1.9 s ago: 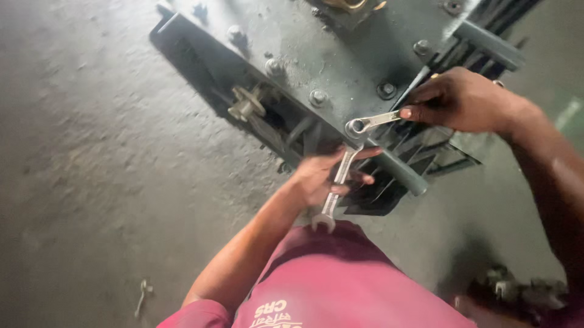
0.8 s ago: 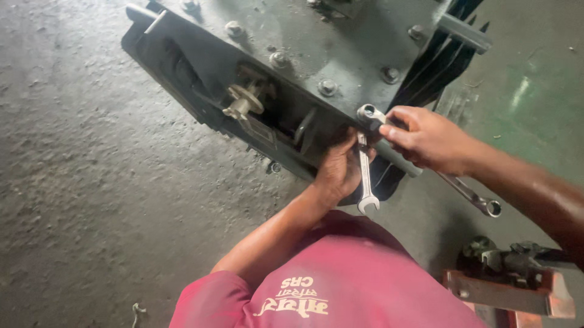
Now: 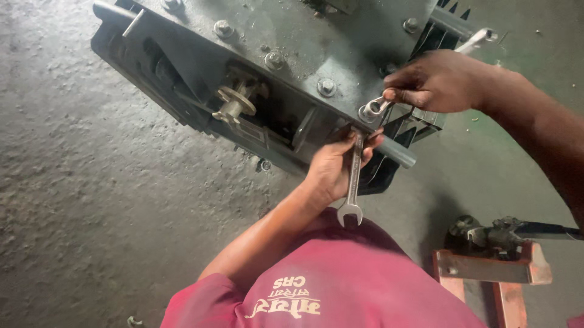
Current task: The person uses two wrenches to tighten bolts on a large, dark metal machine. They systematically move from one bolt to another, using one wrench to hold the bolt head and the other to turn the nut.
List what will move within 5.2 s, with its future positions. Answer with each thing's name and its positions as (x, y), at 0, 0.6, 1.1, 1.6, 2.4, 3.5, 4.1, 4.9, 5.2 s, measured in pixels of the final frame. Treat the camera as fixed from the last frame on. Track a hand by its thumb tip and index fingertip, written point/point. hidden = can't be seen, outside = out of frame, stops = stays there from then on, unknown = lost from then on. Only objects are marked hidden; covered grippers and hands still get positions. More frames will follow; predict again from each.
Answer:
silver open-ended wrench: (354, 175) (355, 175) (360, 172) (364, 174) (370, 173) (369, 170) stops
long silver ring wrench: (433, 71) (430, 119) (428, 117) (429, 117) (422, 130) (431, 63) (429, 63) (411, 60) (404, 145)
left hand: (353, 133)/(369, 126) (352, 138)/(367, 133) (351, 130)/(360, 125) (377, 96)/(383, 110) (380, 102)/(385, 120) (374, 98)/(381, 116) (372, 99)/(379, 117) (371, 93)/(378, 111) (369, 90)/(375, 113)
right hand: (387, 94)/(391, 85) (393, 107)/(399, 119) (391, 109)/(390, 114) (390, 110)/(393, 113) (400, 121)/(399, 121) (400, 76)/(408, 73) (399, 81)/(408, 78) (385, 70)/(399, 73) (398, 145)/(400, 143)

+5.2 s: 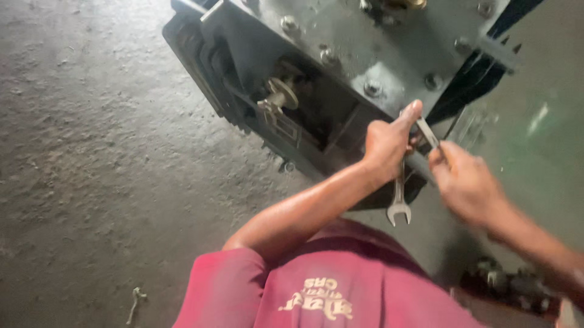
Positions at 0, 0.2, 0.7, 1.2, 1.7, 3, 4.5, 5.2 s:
silver open-ended wrench: (400, 179) (399, 181) (398, 175) (400, 176) (398, 172) (399, 165) (390, 170) (382, 168)
long silver ring wrench: (443, 160) (462, 143) (467, 84) (449, 152) (461, 78) (465, 76) (485, 104) (455, 154)
left hand: (416, 102)/(417, 126) (419, 107)/(420, 127) (413, 102)/(418, 120) (420, 103)/(421, 122) (412, 99)/(418, 118) (414, 94)/(415, 110) (404, 97)/(409, 115) (392, 97)/(394, 113)
right hand: (437, 159)/(439, 159) (457, 148)/(457, 145) (449, 87)/(456, 81) (456, 164)/(456, 162) (445, 77)/(455, 76) (447, 65)/(454, 74) (463, 101)/(471, 103) (433, 159)/(454, 161)

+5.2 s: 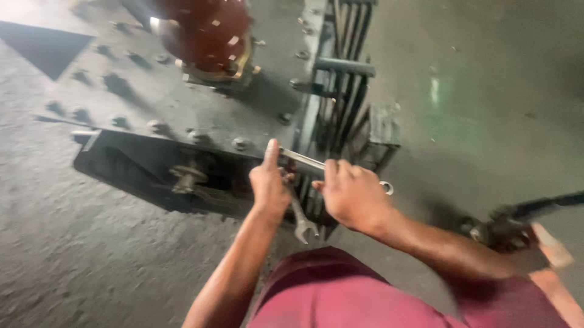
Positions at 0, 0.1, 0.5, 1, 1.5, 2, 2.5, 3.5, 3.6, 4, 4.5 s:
silver open-ended wrench: (295, 202) (294, 202) (286, 206) (272, 195) (272, 202) (266, 198) (268, 199) (264, 208) (262, 207) (263, 196) (265, 201)
long silver ring wrench: (330, 169) (336, 165) (305, 109) (295, 116) (307, 151) (284, 110) (310, 157) (284, 112) (282, 112) (306, 125) (300, 138)
left hand: (271, 145)/(281, 156) (273, 140)/(281, 154) (260, 144)/(275, 152) (256, 141)/(263, 149) (251, 142)/(263, 150) (252, 144)/(261, 150) (254, 140)/(265, 146) (246, 148)/(257, 152) (244, 148)/(255, 154) (251, 143)/(258, 146) (245, 141)/(261, 146)
right hand: (315, 180)/(334, 173) (323, 169)/(336, 168) (285, 118)/(311, 113) (278, 117)/(302, 120) (305, 154)/(312, 160) (269, 105)/(284, 104) (311, 159)/(313, 166) (269, 118)/(276, 111) (269, 116)/(283, 110) (297, 131)/(304, 130) (300, 137)/(308, 139)

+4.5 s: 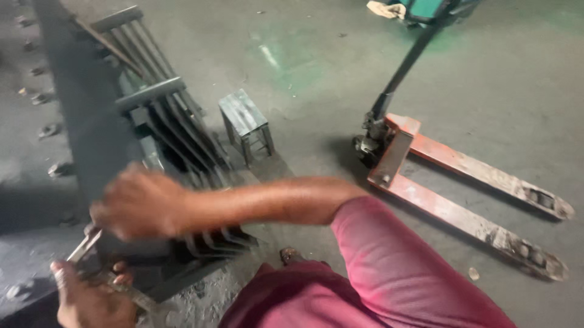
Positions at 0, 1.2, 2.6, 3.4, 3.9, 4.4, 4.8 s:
silver open-ended wrench: (137, 298) (143, 287) (159, 262) (169, 267) (166, 270) (152, 265) (161, 270)
long silver ring wrench: (108, 221) (135, 221) (102, 176) (138, 165) (89, 169) (122, 177) (171, 201)
left hand: (52, 267)/(85, 252) (66, 254)/(86, 250) (82, 231)/(111, 234) (94, 235)/(122, 230) (91, 237)/(120, 234) (80, 237)/(106, 234) (83, 256)/(120, 240)
right hand: (105, 222)/(122, 213) (135, 222)/(150, 212) (67, 194)/(114, 169) (126, 177)/(153, 162) (76, 186)/(95, 173) (113, 186)/(143, 173) (184, 209)/(199, 200)

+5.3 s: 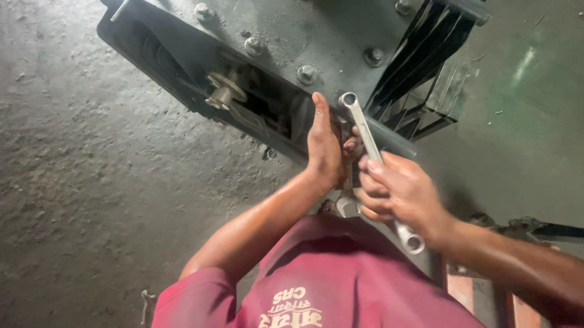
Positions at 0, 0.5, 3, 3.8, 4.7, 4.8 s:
silver open-ended wrench: (348, 171) (342, 163) (355, 155) (323, 165) (305, 170) (296, 170)
long silver ring wrench: (379, 167) (386, 148) hidden (392, 104) (412, 128) (373, 133)
left hand: (313, 95)/(351, 125) (310, 91)/(347, 103) (356, 74)/(361, 102) (324, 125)/(329, 124) (302, 126)/(316, 118) (296, 125)/(312, 118)
right hand: (369, 161)/(362, 168) (380, 150)/(372, 166) unknown

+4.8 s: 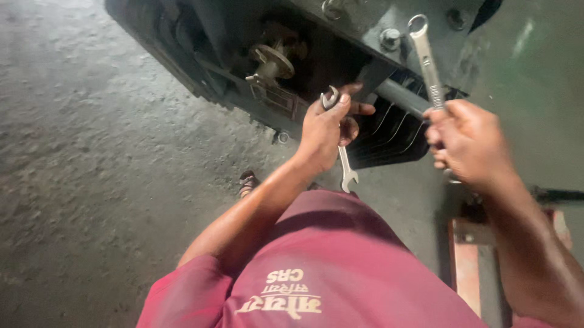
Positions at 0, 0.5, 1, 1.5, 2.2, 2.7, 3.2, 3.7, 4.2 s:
silver open-ended wrench: (341, 144) (276, 137) (326, 99) (346, 100) (320, 93) (296, 73) (166, 49) (156, 15) outside
long silver ring wrench: (436, 97) (501, 185) (371, 84) (380, 70) (312, 56) outside outside (238, 7) outside
left hand: (343, 95)/(357, 88) (295, 95)/(311, 95) (336, 50)/(353, 49) (356, 45)/(360, 48) (328, 41)/(333, 49) (292, 10)/(298, 24) outside/(176, 6) outside outside
right hand: (451, 112)/(439, 117) (475, 160)/(460, 161) (377, 92)/(367, 101) (372, 89)/(363, 94) (316, 69)/(316, 70) (272, 15)/(273, 10) outside/(260, 4) (229, 21)/(238, 25) outside

